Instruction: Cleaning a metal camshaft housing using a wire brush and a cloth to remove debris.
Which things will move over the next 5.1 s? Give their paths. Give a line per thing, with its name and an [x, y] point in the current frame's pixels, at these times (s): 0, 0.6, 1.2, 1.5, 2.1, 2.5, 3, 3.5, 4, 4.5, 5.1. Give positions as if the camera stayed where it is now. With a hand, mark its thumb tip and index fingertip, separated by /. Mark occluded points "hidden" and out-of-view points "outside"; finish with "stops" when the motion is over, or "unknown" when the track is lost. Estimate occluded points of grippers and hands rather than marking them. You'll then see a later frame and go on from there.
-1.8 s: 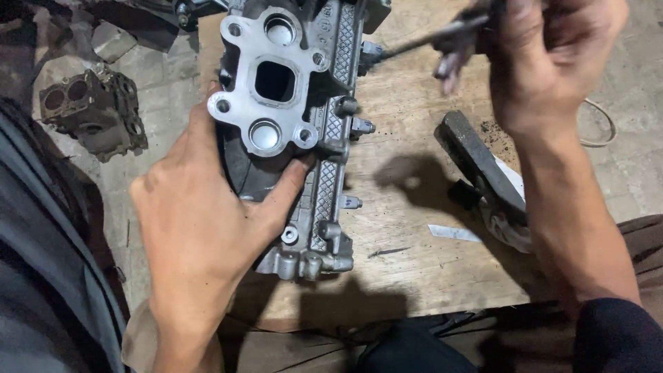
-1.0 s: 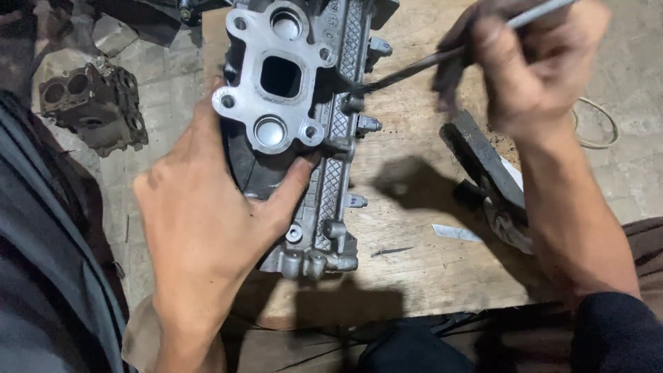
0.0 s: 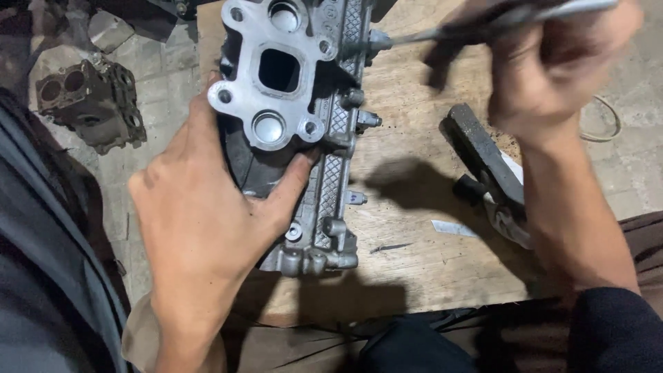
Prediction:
cast metal camshaft housing: [295, 114] [301, 115] [302, 114] [304, 117] [305, 120] [307, 124] [306, 117] [309, 120] [315, 123] [317, 122] [319, 126]
thin silver-handled brush: [497, 25] [488, 78] [475, 72] [480, 146] [493, 136] [452, 168] [452, 139] [464, 153] [451, 187] [456, 165] [469, 209]
left hand: [296, 154]/[215, 93] [300, 154]/[213, 82] [300, 154]/[201, 77] [302, 150]/[206, 76] [304, 145]/[199, 74] [306, 147]/[203, 82] [308, 142]/[196, 69] [310, 145]/[192, 71] [314, 152]/[201, 74] [316, 148]/[206, 75] [321, 153]/[211, 79]
right hand: [508, 12]/[486, 23] [514, 29]/[479, 66] [517, 25]/[499, 39] [449, 177]/[479, 156] [502, 117]/[527, 130] [473, 161]/[469, 107] [452, 118]/[476, 151] [448, 132]/[442, 169] [387, 224]/[400, 195] [373, 145]/[408, 169] [380, 205]/[399, 213]

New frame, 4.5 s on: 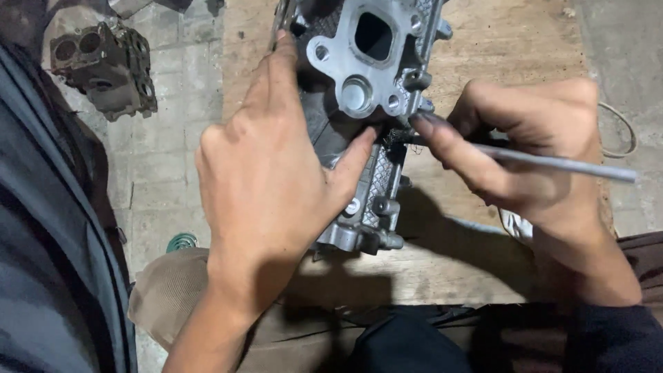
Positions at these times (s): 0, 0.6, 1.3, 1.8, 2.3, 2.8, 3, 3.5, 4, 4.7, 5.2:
cast metal camshaft housing: [368, 98] [368, 103] [366, 105] [368, 102] [366, 102] [364, 103] stops
thin silver-handled brush: [508, 155] [516, 201] [530, 194] [520, 202] [521, 195] [507, 246] [510, 227] [498, 204] [501, 216] [504, 206] [521, 225]
left hand: [360, 126]/[263, 35] [364, 132]/[267, 40] [363, 130]/[263, 38] [364, 130]/[263, 38] [362, 128]/[263, 38] [366, 129]/[265, 37] [373, 135]/[274, 39] [375, 141]/[280, 40] [380, 147]/[286, 40] [376, 149]/[286, 40] [376, 139]/[280, 40]
right hand: [421, 128]/[454, 156] [421, 190]/[438, 201] [431, 183]/[443, 195] [429, 194]/[440, 194] [447, 182]/[446, 190] [400, 230]/[437, 247] [392, 224]/[433, 232] [404, 235]/[438, 236] [409, 251]/[447, 241] [409, 243]/[455, 232] [404, 261]/[455, 234]

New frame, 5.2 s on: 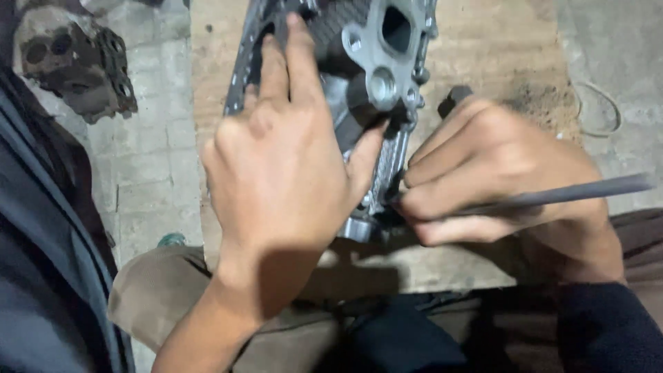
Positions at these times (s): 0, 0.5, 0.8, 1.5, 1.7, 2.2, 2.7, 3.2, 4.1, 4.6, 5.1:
cast metal camshaft housing: [357, 88] [358, 89] [361, 93] [363, 93] [361, 97] [345, 90] [305, 98] [288, 103] [327, 90] [358, 83] [353, 81]
thin silver-handled brush: [523, 200] [518, 200] [518, 201] [521, 196] [514, 194] [615, 24] [567, 79] [373, 208] [479, 127] [501, 114] [574, 157]
left hand: [373, 124]/[274, 19] [373, 120]/[277, 22] [379, 127]/[288, 19] [381, 131]/[291, 20] [380, 134]/[291, 26] [339, 87]/[254, 22] [330, 95]/[252, 93] [301, 81]/[225, 72] [337, 129]/[264, 122] [355, 132]/[297, 107] [273, 94]/[284, 110]
right hand: [407, 243]/[457, 214] [401, 232]/[455, 213] [409, 226]/[477, 218] [417, 230]/[492, 208] [408, 227]/[453, 218] [617, 62]/[607, 53] [515, 51]/[470, 49] [302, 256]/[359, 154] [486, 156]/[433, 99] [518, 154]/[463, 99] [546, 145]/[542, 132]

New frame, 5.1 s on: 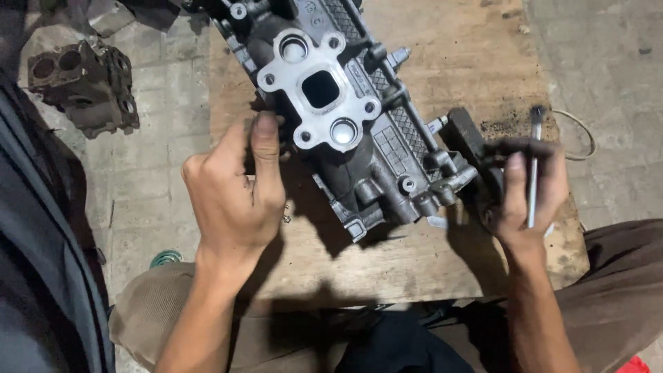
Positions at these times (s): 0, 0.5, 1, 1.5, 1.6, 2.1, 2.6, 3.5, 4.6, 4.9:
cast metal camshaft housing: [340, 104] [343, 92] [343, 92] [343, 92] [343, 92] [343, 92] [333, 93] [335, 100] [342, 92] [342, 87]
thin silver-handled brush: [534, 168] [498, 184] [466, 199] stops
small black abrasive pad: [467, 187] [467, 187] [467, 187] [492, 164] [501, 158] [509, 103] [429, 190] [448, 197] [457, 212] [487, 185]
left hand: [269, 119]/[279, 130] [316, 158]/[312, 148] [458, 278]/[436, 278] [464, 286]/[453, 275] [471, 293]/[474, 284] [383, 231]/[385, 220] [392, 222]/[391, 209] [391, 217]/[381, 202] [396, 213]/[379, 199] [397, 211]/[378, 198]
right hand: [513, 157]/[510, 145] [496, 194]/[465, 158] [465, 183]/[476, 159] [496, 182]/[508, 161] [504, 175]/[513, 135] [509, 120]/[519, 100] [455, 201]/[445, 192] [472, 217]/[465, 205] [470, 223]/[474, 216] [490, 193]/[516, 181]

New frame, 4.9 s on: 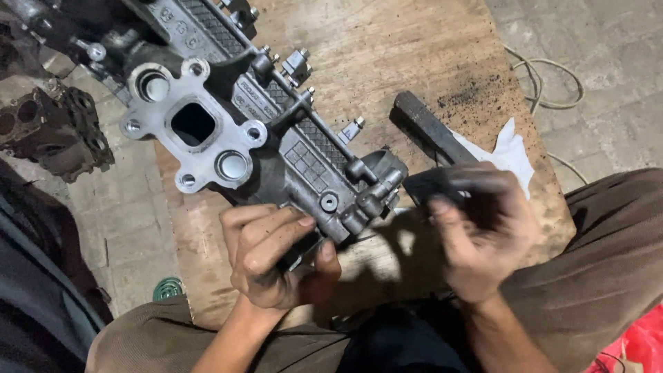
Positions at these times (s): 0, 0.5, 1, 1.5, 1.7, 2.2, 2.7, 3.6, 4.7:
large dark wire brush: [433, 135] [433, 135] [433, 135] [433, 135] [433, 135] [454, 146] [509, 165] [439, 246] [384, 324]
small black abrasive pad: [425, 189] [398, 190] [411, 207] [397, 205] [397, 205] [397, 205] [397, 205] hidden hidden
left hand: [329, 235]/[298, 230] [333, 235]/[303, 225] [336, 237]/[305, 225] [333, 233]/[303, 222] [335, 240]/[309, 225] [266, 247]/[234, 228] [281, 192]/[142, 129] [272, 164]/[127, 128] [277, 166]/[127, 133]
right hand: [431, 196]/[455, 180] [402, 198]/[419, 199] [416, 206]/[424, 201] [413, 200]/[428, 193] [443, 161]/[483, 124] [444, 162]/[467, 136] [506, 142]/[523, 114] [430, 158]/[442, 135] [378, 217]/[357, 183]

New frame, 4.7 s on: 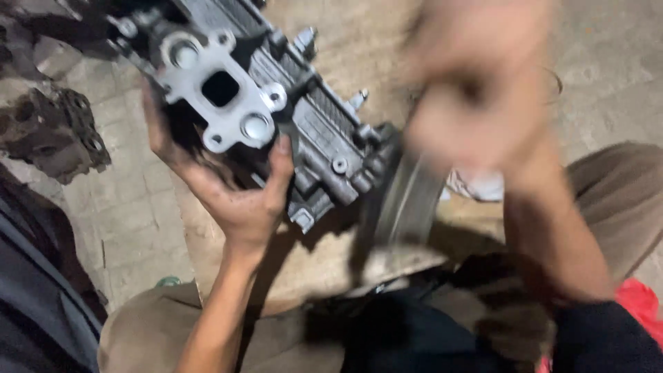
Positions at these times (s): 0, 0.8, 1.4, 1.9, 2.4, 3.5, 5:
cast metal camshaft housing: [256, 98] [250, 105] [241, 98] [232, 99] [242, 110] [245, 106] [254, 116]
large dark wire brush: [414, 181] [374, 181] [345, 143] [363, 167] [395, 76] [354, 120] hidden
left hand: [289, 143]/[161, 103] [286, 153]/[165, 110] [289, 170]/[169, 114] [276, 159]/[156, 112] [264, 166]/[158, 108] [183, 165]/[170, 100] [190, 168]/[156, 102]
right hand: [385, 181]/[365, 154] [360, 158]/[355, 145] [339, 197]/[321, 178] [361, 222]/[360, 196] [395, 24]/outside [311, 140]/[299, 89] unknown

